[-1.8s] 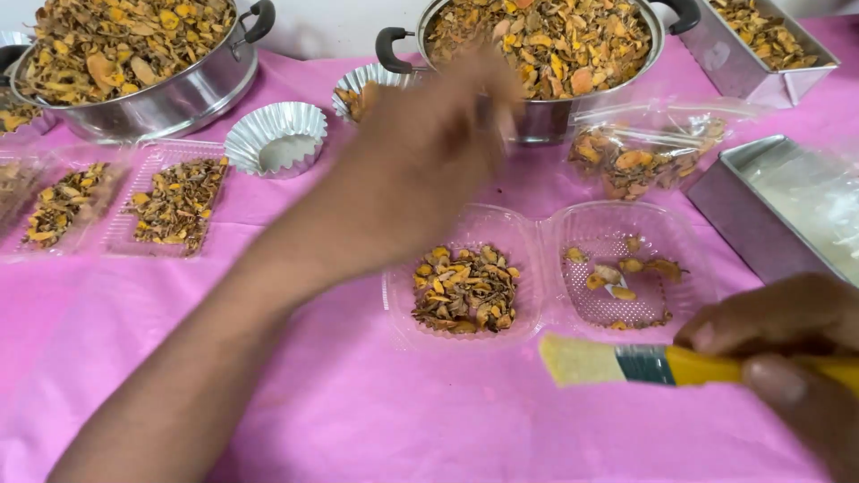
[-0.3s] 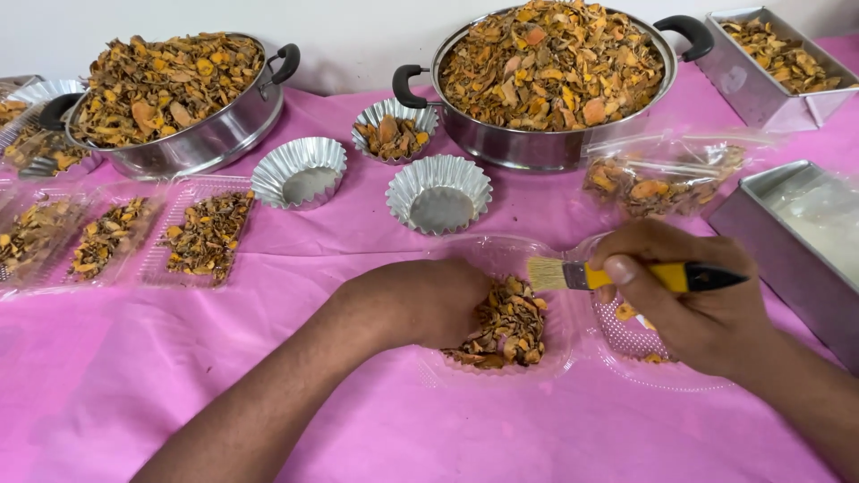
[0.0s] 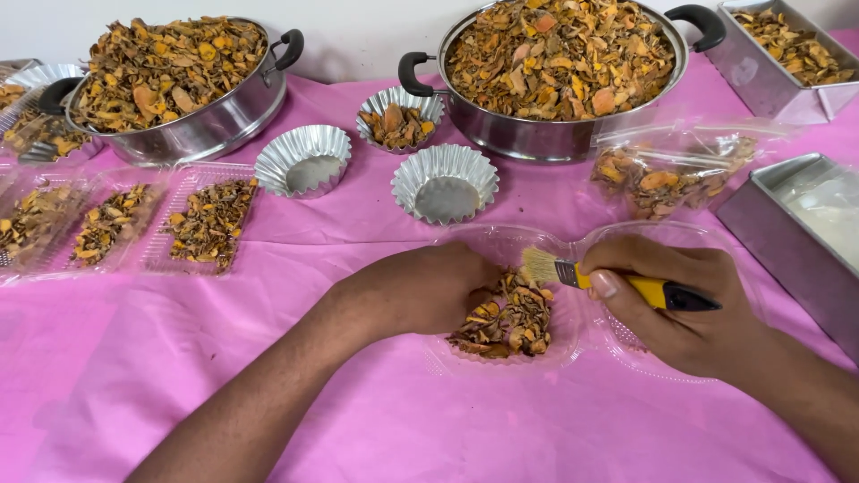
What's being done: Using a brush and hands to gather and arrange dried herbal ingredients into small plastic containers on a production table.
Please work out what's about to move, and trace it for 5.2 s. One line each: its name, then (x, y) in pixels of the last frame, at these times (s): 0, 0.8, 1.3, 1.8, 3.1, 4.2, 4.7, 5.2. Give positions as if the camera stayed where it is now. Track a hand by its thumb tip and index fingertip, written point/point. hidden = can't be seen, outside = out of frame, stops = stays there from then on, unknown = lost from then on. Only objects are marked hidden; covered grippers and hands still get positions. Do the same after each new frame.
yellow-handled paintbrush: (617, 284) (615, 291) (618, 294) (653, 283) (610, 254) (602, 268) (662, 271) (631, 286)
small dried turmeric slice: hidden hidden (519, 264) (517, 241) (526, 248) (542, 259) (518, 225) (518, 227)
left hand: (488, 297)/(464, 312) (524, 277)/(513, 286) (509, 262)/(502, 282) (510, 240)/(491, 262) (514, 254)/(525, 256) (519, 273)/(513, 281) (503, 227)/(489, 252) (504, 230)/(489, 257)
right hand: (604, 275)/(589, 272) (600, 284)/(588, 283) (603, 283)/(587, 284) (652, 272)/(628, 257) (595, 275)/(574, 256) (579, 280)/(572, 264) (649, 278)/(633, 238) (628, 286)/(605, 263)

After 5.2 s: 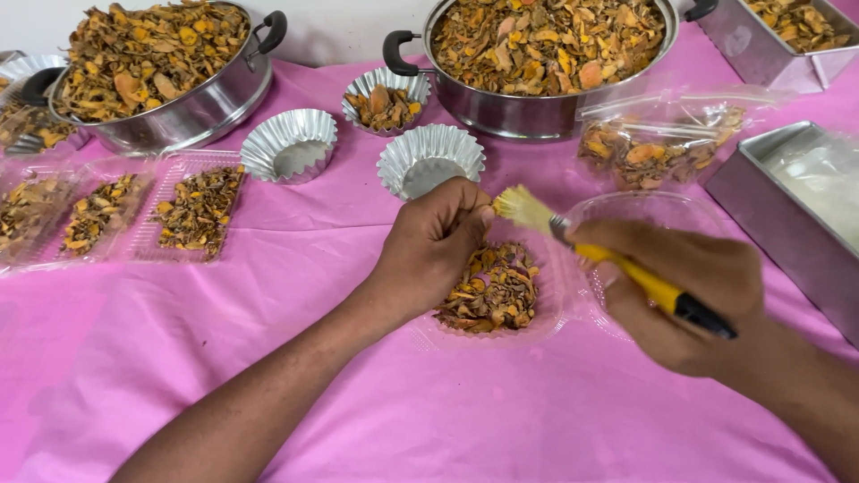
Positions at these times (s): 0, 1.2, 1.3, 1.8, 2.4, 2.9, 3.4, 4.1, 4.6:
yellow-handled paintbrush: (611, 260) (619, 214) (620, 221) (585, 241) (591, 245) (655, 241) (624, 259) (619, 269) (555, 249)
broad dried turmeric slice: hidden hidden (463, 250) (536, 261) (526, 239) (501, 214) (495, 211) (497, 217) (527, 241)
left hand: (486, 210)/(471, 236) (471, 262)/(471, 282) (487, 254)/(484, 273) (526, 260)/(523, 272) (510, 237)/(495, 261) (487, 220)/(465, 236) (484, 224)/(471, 237) (484, 221)/(476, 236) (517, 257)/(490, 275)
right hand: (608, 260)/(585, 238) (602, 230)/(583, 231) (594, 230)/(578, 233) (549, 265)/(547, 250) (574, 261)/(567, 241) (655, 229)/(619, 207) (624, 246)/(590, 237) (625, 261)/(598, 248) (532, 278)/(530, 250)

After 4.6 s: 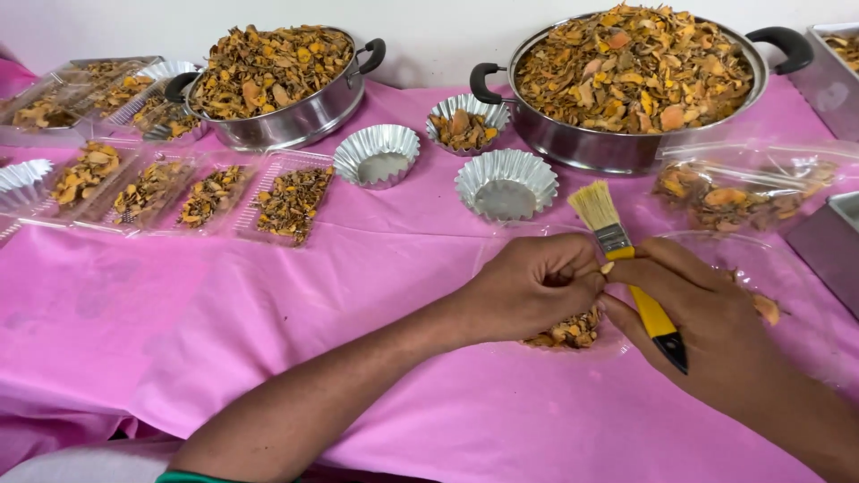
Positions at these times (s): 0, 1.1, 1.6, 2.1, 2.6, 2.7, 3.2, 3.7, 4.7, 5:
yellow-handled paintbrush: (634, 279) (721, 284) (674, 309) (722, 298) (663, 268) (669, 265) (746, 236) (706, 291) (714, 305) (695, 320)
broad dried turmeric slice: (607, 268) (582, 239) (571, 221) (573, 223) (613, 271) (621, 269) (735, 338) hidden hidden hidden
curved dried turmeric slice: hidden hidden hidden hidden hidden hidden hidden (553, 251) (577, 241) (575, 233)
left hand: (598, 281)/(571, 294) (567, 267)/(545, 263) (575, 249)/(545, 249) (556, 242)/(543, 249) (590, 289)/(581, 290) (591, 285)/(586, 291) (526, 293)/(507, 301) (541, 248)/(532, 261) (569, 226)/(539, 245) (562, 220)/(541, 239)
right hand: (607, 304)/(609, 277) (718, 290)/(690, 291) (667, 305)/(645, 282) (723, 303)/(689, 272) (638, 277)/(631, 261) (645, 273)/(642, 267) (722, 240)/(703, 249) (691, 288)/(672, 260) (700, 293)/(677, 276) (684, 306)/(669, 287)

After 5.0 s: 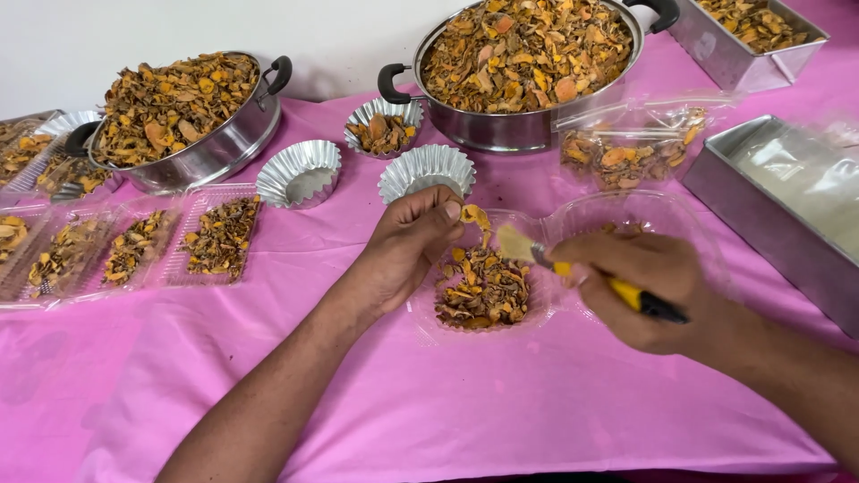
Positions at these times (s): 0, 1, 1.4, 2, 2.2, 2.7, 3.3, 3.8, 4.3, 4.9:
yellow-handled paintbrush: (591, 276) (551, 251) (553, 256) (552, 260) (545, 255) (588, 263) (569, 263) (560, 226) (621, 175) (562, 237)
curved dried turmeric slice: (475, 216) (507, 260) (504, 270) (500, 267) (497, 269) (474, 223) (468, 210) (514, 257) (583, 259) (583, 259)
left hand: (460, 206)/(446, 228) (502, 260)/(486, 275) (500, 258)/(516, 263) (496, 270)/(518, 264) (496, 273)/(514, 263) (483, 231)/(458, 248) (478, 218)/(473, 238) (514, 259)/(510, 278) (439, 252)/(439, 259) (470, 259)/(466, 274)
right hand: (581, 265)/(563, 251) (518, 276)/(516, 258) (525, 282)/(516, 259) (531, 290)/(514, 268) (530, 292)/(514, 268) (579, 258)/(555, 245) (570, 262)/(549, 244) (534, 260)/(531, 242) (594, 213)/(589, 209) (554, 255)/(533, 247)

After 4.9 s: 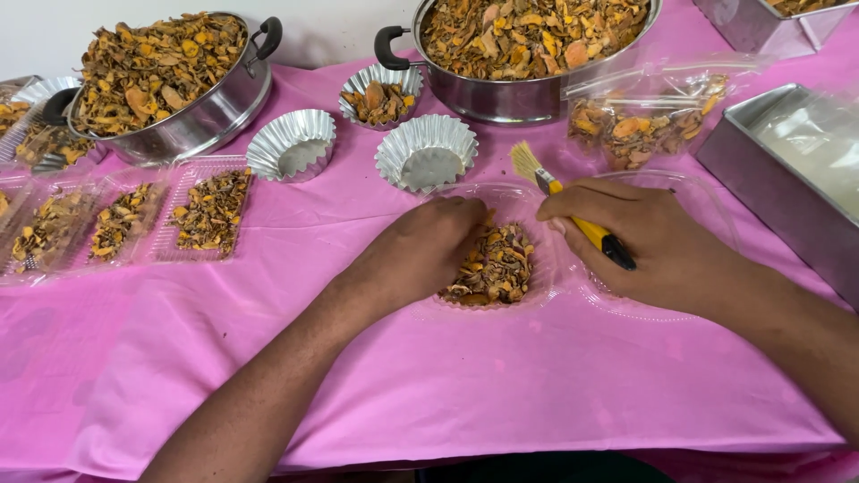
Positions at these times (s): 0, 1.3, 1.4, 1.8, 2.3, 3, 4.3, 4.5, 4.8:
yellow-handled paintbrush: (573, 208) (572, 242) (573, 242) (570, 244) (617, 216) (636, 188) (574, 213) (568, 215) (658, 180)
round dried turmeric slice: hidden (525, 254) (524, 253) (524, 258) (514, 238) hidden (527, 234) (525, 240) (502, 215)
left hand: (473, 232)/(468, 247) (517, 259)/(535, 259) (514, 260)/(532, 260) (517, 265)/(527, 268) (498, 246)/(489, 253) (480, 226)/(462, 225) (515, 233)/(518, 245) (515, 243)/(498, 260) (494, 226)/(478, 236)
right hand: (563, 227)/(541, 219) (553, 265)/(541, 250) (551, 266)/(539, 252) (549, 267)/(534, 253) (615, 212)/(584, 191) (640, 175)/(601, 167) (543, 234)/(540, 225) (539, 235)/(533, 230) (644, 188)/(617, 154)

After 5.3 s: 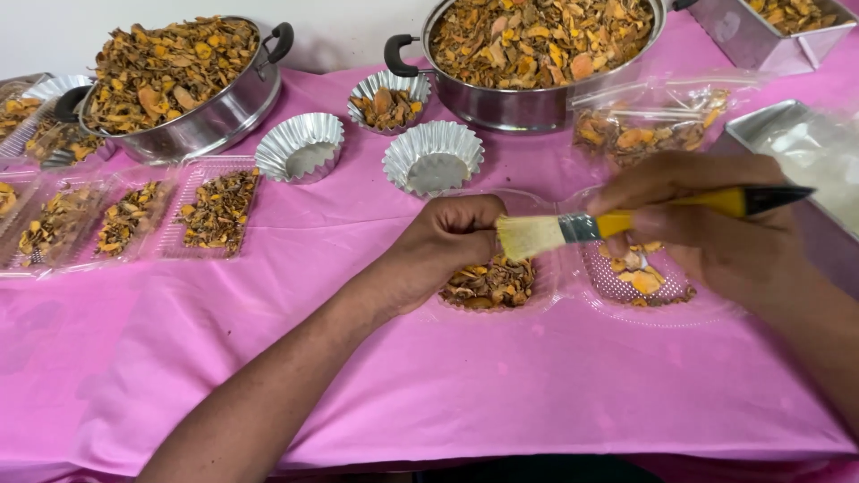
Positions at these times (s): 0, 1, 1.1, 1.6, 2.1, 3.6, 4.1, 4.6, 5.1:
yellow-handled paintbrush: (647, 217) (655, 157) (626, 181) (610, 210) (594, 228) (634, 239) (582, 221) (574, 230) (577, 232)
thin dried turmeric slice: hidden hidden hidden hidden (509, 226) (506, 211) (519, 225) (540, 246) (534, 234)
left hand: (501, 244)/(483, 252) (485, 273)/(469, 272) (484, 269)/(476, 272) (477, 277)/(482, 274) (501, 223)/(495, 236) (493, 213)/(491, 225) (501, 227)/(498, 240) (526, 239)/(526, 260) (528, 243)/(528, 253)
right hand: (650, 211)/(617, 195) (639, 190)/(619, 180) (616, 206)/(596, 199) (604, 232)/(573, 227) (592, 243)/(570, 241) (618, 242)/(593, 239) (571, 240)/(549, 232) (541, 261)/(535, 240) (540, 250)/(542, 231)

